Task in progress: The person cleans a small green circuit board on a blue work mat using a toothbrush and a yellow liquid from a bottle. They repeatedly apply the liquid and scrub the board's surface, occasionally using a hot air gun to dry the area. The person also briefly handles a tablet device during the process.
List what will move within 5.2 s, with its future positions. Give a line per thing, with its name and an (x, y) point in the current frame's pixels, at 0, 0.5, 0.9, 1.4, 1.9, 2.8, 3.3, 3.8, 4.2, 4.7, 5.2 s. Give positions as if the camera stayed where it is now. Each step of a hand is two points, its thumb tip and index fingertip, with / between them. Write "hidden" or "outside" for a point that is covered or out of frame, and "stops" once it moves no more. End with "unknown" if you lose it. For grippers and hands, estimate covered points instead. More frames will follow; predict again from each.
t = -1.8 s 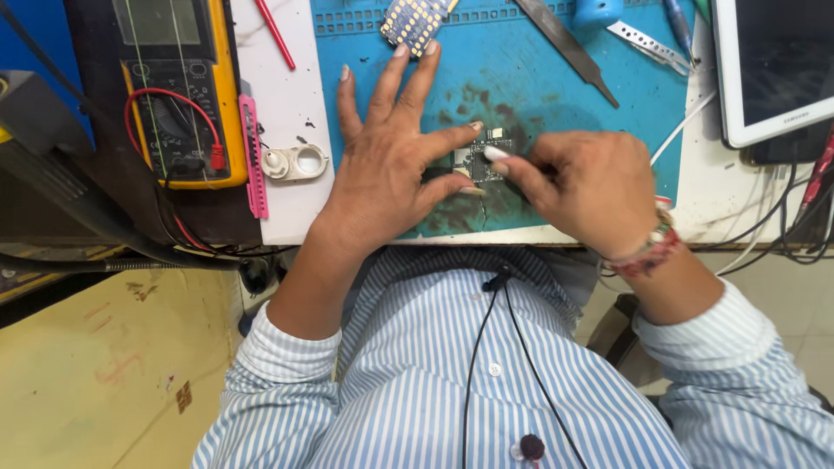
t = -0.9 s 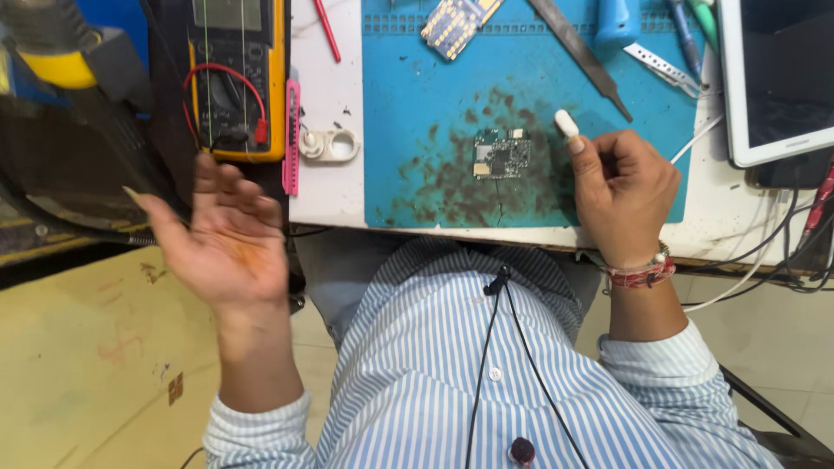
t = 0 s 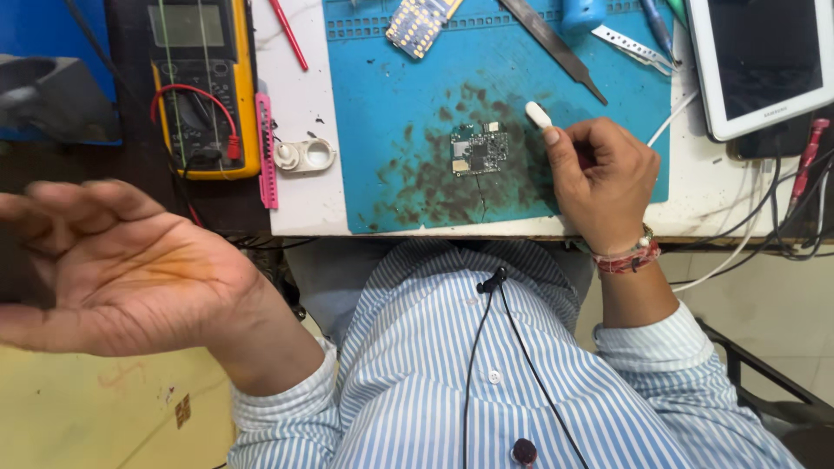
white-headed toothbrush: (542, 120) (539, 123) (537, 120) (524, 130) (506, 153) (500, 159) (507, 149) (499, 152) (516, 189) (531, 158) (508, 157)
black and yellow hot air gun: (16, 267) (383, 179) (389, 167) (408, 171) (414, 167) (424, 168) (425, 176) (431, 175) (429, 173) (435, 168) (428, 169)
left hand: outside/(19, 199) (233, 220)/(241, 190) (366, 151)/(336, 160) (382, 146)/(374, 178) (390, 149)/(377, 175) (402, 162)/(385, 188) (406, 169)/(391, 192) (407, 171)/(397, 191) (416, 162)/(404, 194) (427, 157)/(414, 188) (404, 167)/(391, 191)
right hand: (550, 127)/(570, 144) (544, 130)/(565, 147) (543, 129)/(564, 146) (532, 139)/(553, 155) (512, 166)/(544, 180) (504, 161)/(533, 180) (511, 156)/(533, 174) (507, 153)/(533, 177) (526, 190)/(553, 211) (547, 177)/(554, 166) (527, 175)/(529, 171)

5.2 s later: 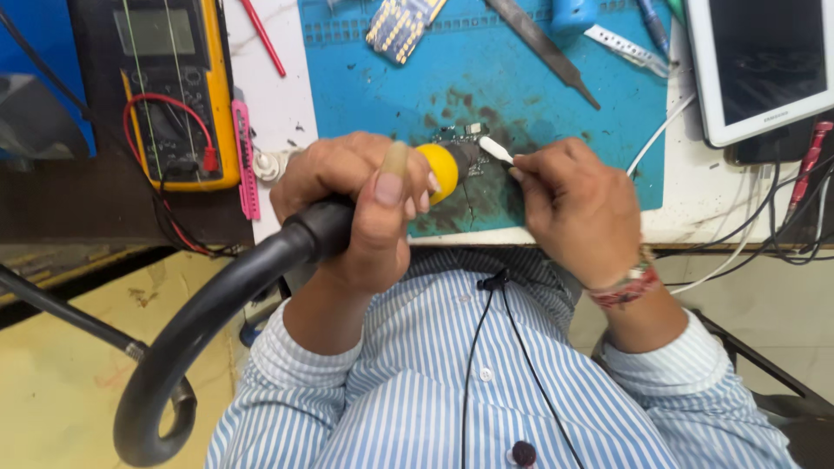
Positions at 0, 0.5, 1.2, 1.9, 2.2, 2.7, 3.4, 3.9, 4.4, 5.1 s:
white-headed toothbrush: (503, 154) (516, 160) (490, 136) (482, 129) (479, 117) (533, 137) (521, 146) (528, 142) (534, 147) (533, 147)
black and yellow hot air gun: (412, 182) (393, 179) (386, 176) (370, 177) (367, 176) (377, 187) (402, 189) (415, 194) (417, 192) (434, 186)
left hand: (390, 175)/(377, 199) (381, 160)/(373, 188) (348, 153)/(339, 180) (357, 156)/(347, 181) (351, 155)/(341, 179) (357, 166)/(346, 194) (374, 193)/(362, 216) (391, 200)/(378, 222) stops
right hand: (523, 172)/(525, 167) (532, 175)/(535, 167) (507, 158)/(508, 154) (505, 156)/(505, 153) (498, 144)/(498, 139) (545, 154)/(555, 152) (538, 163)/(545, 159) (543, 158)/(544, 156) (552, 156)/(543, 160) (548, 156)/(541, 162)

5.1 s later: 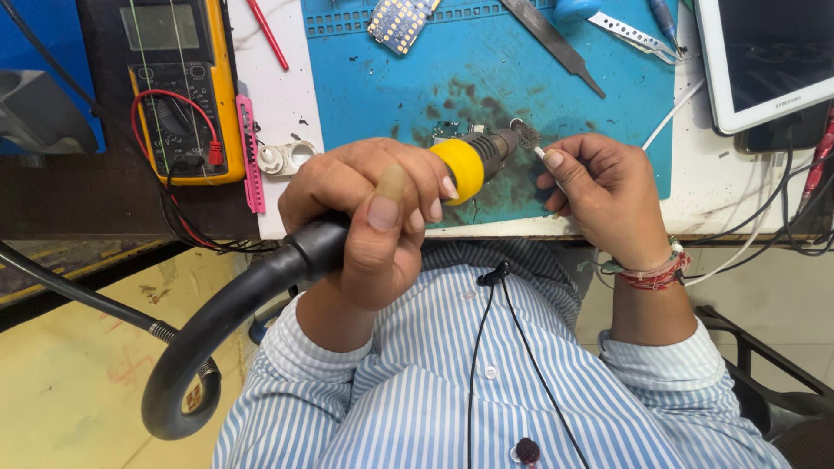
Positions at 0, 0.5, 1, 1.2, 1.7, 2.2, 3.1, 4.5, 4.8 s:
small green circuit board: (459, 137) (459, 137) (459, 137) (459, 137) (459, 137) (464, 148) (463, 152) stops
white-headed toothbrush: (534, 146) (535, 144) (537, 139) (535, 141) (535, 138) (513, 141) (482, 146) (490, 171) (508, 144)
black and yellow hot air gun: (424, 185) (440, 197) (8, 266) outside (45, 153) stops
left hand: (393, 199)/(380, 221) (406, 218)/(392, 234) outside/(42, 273) outside (58, 223)/(128, 186) (452, 181)/(448, 122) stops
right hand: (549, 155)/(542, 161) (548, 154)/(541, 158) (551, 150)/(545, 152) (549, 151)/(543, 154) (547, 153)/(541, 152) (529, 159)/(524, 142) (514, 166)/(500, 153) (531, 181)/(510, 162) (535, 180)/(512, 160)

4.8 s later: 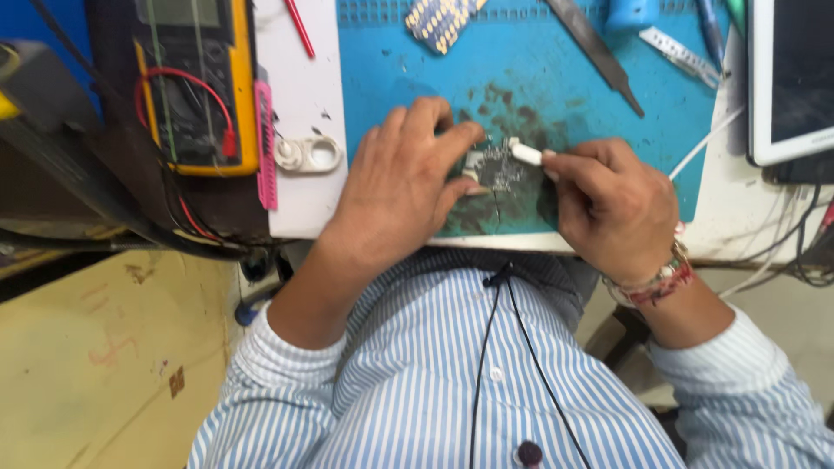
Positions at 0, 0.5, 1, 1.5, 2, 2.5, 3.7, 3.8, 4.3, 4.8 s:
small green circuit board: (494, 164) (494, 164) (493, 170) (490, 174) (494, 167) (495, 175) (484, 168) (481, 170) stops
white-headed toothbrush: (533, 156) (511, 174) (526, 176) (512, 161) (489, 178) (517, 176) (568, 188) (559, 184) (514, 177) (504, 156)
left hand: (475, 190)/(476, 132) (475, 189)/(476, 133) (474, 194)/(476, 138) (474, 196)/(475, 138) (472, 194)/(475, 134) (475, 196)/(482, 138) (494, 210)/(453, 160) (496, 214)/(457, 154) (483, 215)/(474, 141) (487, 213)/(464, 144)
right hand: (557, 196)/(537, 174) (547, 196)/(530, 177) (556, 193)/(542, 176) (537, 197)/(517, 178) (533, 191)/(512, 170) (547, 192)/(526, 176) (582, 205)/(584, 190) (573, 202)/(576, 183) (540, 204)/(525, 183) (531, 185)/(515, 160)

